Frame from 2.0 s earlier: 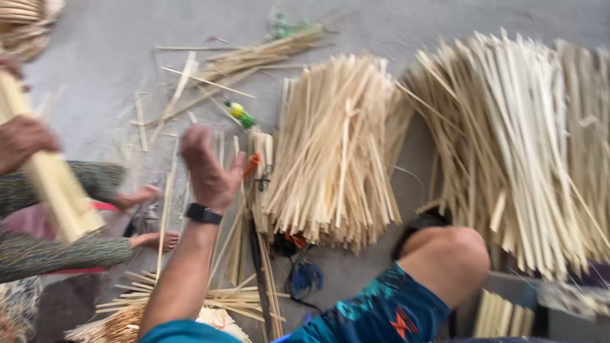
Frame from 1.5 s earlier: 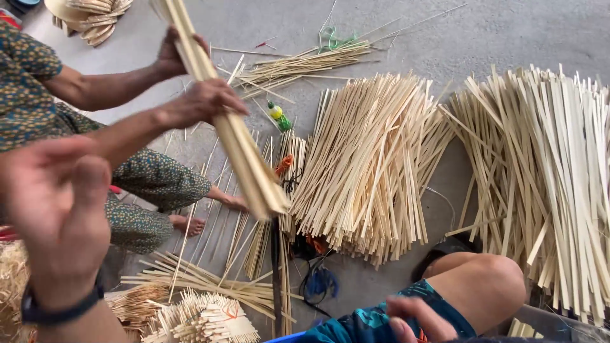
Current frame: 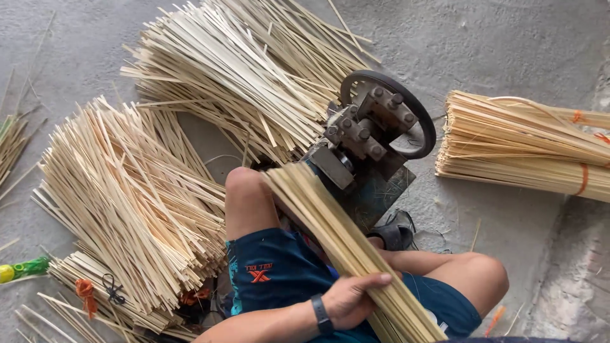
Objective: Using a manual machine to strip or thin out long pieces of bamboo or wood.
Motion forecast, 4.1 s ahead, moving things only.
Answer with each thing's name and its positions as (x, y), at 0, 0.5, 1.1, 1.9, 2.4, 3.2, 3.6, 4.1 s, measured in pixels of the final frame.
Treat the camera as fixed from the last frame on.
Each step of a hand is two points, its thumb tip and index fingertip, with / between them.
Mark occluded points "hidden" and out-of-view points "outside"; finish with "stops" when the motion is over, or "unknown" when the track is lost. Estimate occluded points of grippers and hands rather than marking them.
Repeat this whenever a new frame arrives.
bundle of yellowish bamboo strips: (360, 262) (360, 259) (365, 256) (353, 222) stops
single bamboo strip: hidden hidden (432, 276) (401, 182) (292, 75) hidden hidden hidden
single bamboo strip: hidden hidden hidden (440, 245) (469, 263) (328, 118) (259, 50) hidden
single bamboo strip: hidden hidden hidden hidden hidden hidden (425, 266) (469, 253)
bunch of thinned bamboo strips: hidden hidden hidden hidden hidden (281, 54) (273, 52) (247, 51)
left hand: (383, 273)/(388, 262) (344, 279)/(335, 290) (288, 106)/(291, 106) (308, 85)/(315, 82) (303, 78)/(312, 73) (293, 73)/(305, 76) (285, 69)/(299, 73) (259, 64)/(277, 64)

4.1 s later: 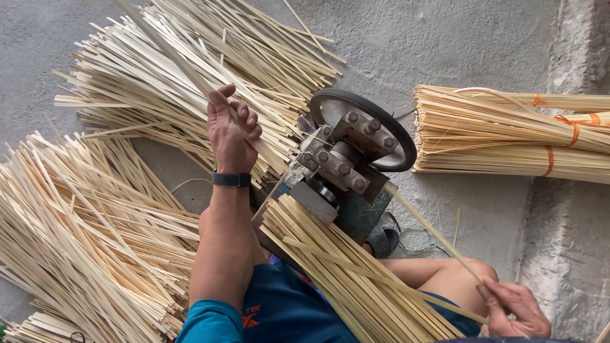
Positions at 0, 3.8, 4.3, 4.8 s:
bunch of thinned bamboo strips: (195, 81) (210, 55) (232, 53) (205, 53)
single bamboo strip: hidden (383, 208) (272, 120) (155, 47)
left hand: (213, 95)/(235, 91) (239, 97)/(253, 101) (261, 97)/(270, 102) (232, 91)/(248, 95)
right hand: (477, 287)/(483, 281) (432, 270)/(443, 251) unknown

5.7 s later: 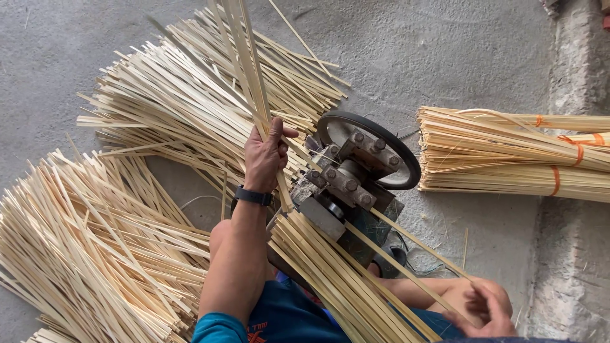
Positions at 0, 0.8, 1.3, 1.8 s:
bunch of thinned bamboo strips: (254, 91) (210, 77) (248, 81) (182, 73)
single bamboo strip: (424, 289) (401, 231) (283, 134) (164, 74)
left hand: (275, 119)/(280, 124) (243, 113)/(252, 117) (272, 114)/(276, 122) (220, 110)/(239, 112)
right hand: (452, 310)/(475, 285) (453, 288)/(461, 271) unknown

